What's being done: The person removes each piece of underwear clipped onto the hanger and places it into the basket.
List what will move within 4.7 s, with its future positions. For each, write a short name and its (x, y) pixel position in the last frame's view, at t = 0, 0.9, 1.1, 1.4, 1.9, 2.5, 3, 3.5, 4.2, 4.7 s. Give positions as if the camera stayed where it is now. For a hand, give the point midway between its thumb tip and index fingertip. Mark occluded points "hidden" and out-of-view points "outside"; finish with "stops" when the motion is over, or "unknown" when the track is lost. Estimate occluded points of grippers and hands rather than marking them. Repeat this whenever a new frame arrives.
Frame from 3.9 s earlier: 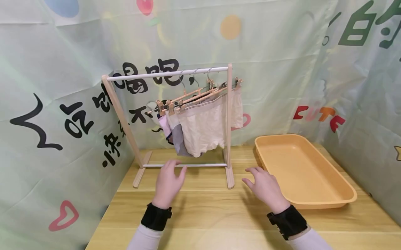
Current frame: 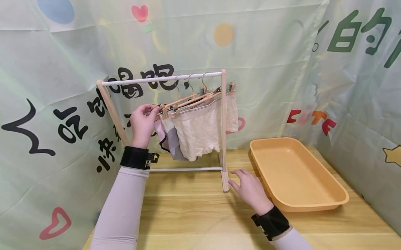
wooden clip hanger: (179, 100) (173, 97) (172, 96) (168, 98) (161, 107) (154, 118) (151, 131) (150, 139) (150, 137) (139, 140)
pink underwear with navy trim: (161, 132) (159, 130) (158, 129) (157, 130) (155, 137) (153, 145) (154, 155) (157, 161) (156, 158) (147, 160)
left hand: (158, 106) (152, 104) (150, 105) (146, 107) (141, 117) (133, 133) (132, 147) (133, 155) (131, 156) (119, 157)

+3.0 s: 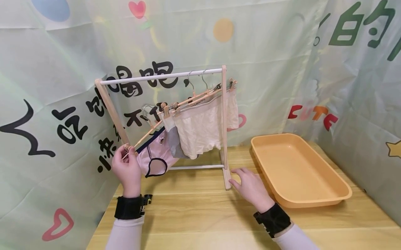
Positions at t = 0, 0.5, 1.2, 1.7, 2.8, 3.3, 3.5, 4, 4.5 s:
wooden clip hanger: (151, 130) (151, 138) (150, 136) (140, 139) (137, 158) (143, 165) (146, 168) (153, 171) (176, 168)
pink underwear with navy trim: (155, 154) (158, 160) (157, 157) (148, 159) (140, 185) (140, 192) (141, 195) (146, 197) (169, 192)
left hand: (133, 146) (134, 155) (132, 155) (120, 157) (110, 168) (114, 171) (117, 173) (124, 174) (148, 168)

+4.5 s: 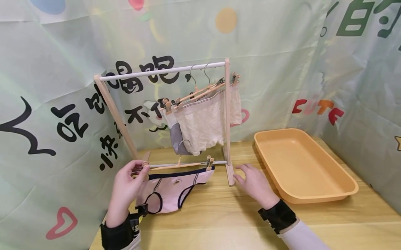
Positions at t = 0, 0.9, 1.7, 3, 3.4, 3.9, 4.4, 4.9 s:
wooden clip hanger: (179, 165) (214, 170) (216, 166) (212, 161) (211, 162) (210, 163) (211, 164) (207, 170)
pink underwear with navy trim: (172, 190) (204, 189) (208, 189) (216, 186) (216, 186) (217, 187) (223, 188) (223, 191)
left hand: (150, 166) (189, 167) (190, 165) (182, 161) (181, 162) (181, 163) (184, 160) (199, 166)
right hand: (238, 172) (251, 156) (252, 156) (254, 153) (254, 155) (253, 155) (252, 156) (247, 160)

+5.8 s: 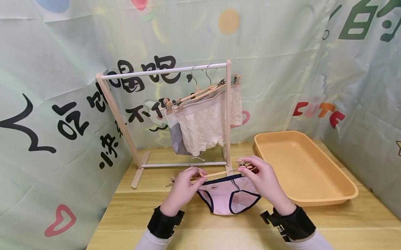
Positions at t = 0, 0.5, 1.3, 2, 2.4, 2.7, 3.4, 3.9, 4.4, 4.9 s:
wooden clip hanger: (204, 176) (203, 175) (204, 175) (205, 176) (205, 176) (205, 176) (204, 176) (208, 179) (212, 183) (214, 185)
pink underwear with navy trim: (222, 194) (221, 195) (221, 195) (219, 206) (220, 206) (220, 207) (220, 206) (219, 208) stops
left hand: (210, 178) (207, 177) (208, 177) (209, 178) (208, 177) (208, 177) (208, 178) (212, 181) (216, 185) (218, 187)
right hand: (242, 166) (241, 168) (243, 168) (244, 170) (244, 169) (243, 168) (241, 164) (223, 183) (218, 187) (219, 188)

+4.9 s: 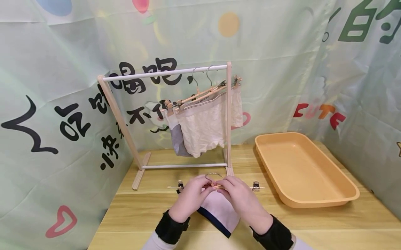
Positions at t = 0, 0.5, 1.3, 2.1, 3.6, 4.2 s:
wooden clip hanger: (215, 186) (216, 186) (224, 176) stops
pink underwear with navy trim: (219, 210) (220, 210) (219, 205) (215, 204) (206, 208) (206, 208)
left hand: (219, 188) (220, 187) (194, 166) stops
right hand: (220, 189) (222, 189) (230, 180) (230, 177) stops

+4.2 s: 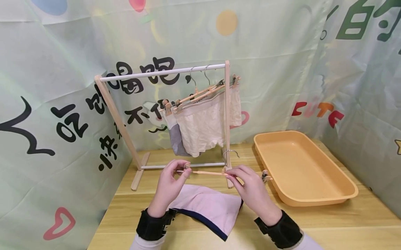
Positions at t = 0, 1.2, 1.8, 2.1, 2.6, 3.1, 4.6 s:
wooden clip hanger: (224, 174) (222, 172) (214, 163) (212, 162) (206, 156) (191, 147) (151, 131)
left hand: (193, 168) (192, 167) (182, 163) (181, 162) (174, 159) (159, 157) (121, 159)
right hand: (230, 176) (230, 174) (227, 177) (223, 182) (219, 187) (220, 184) (222, 184)

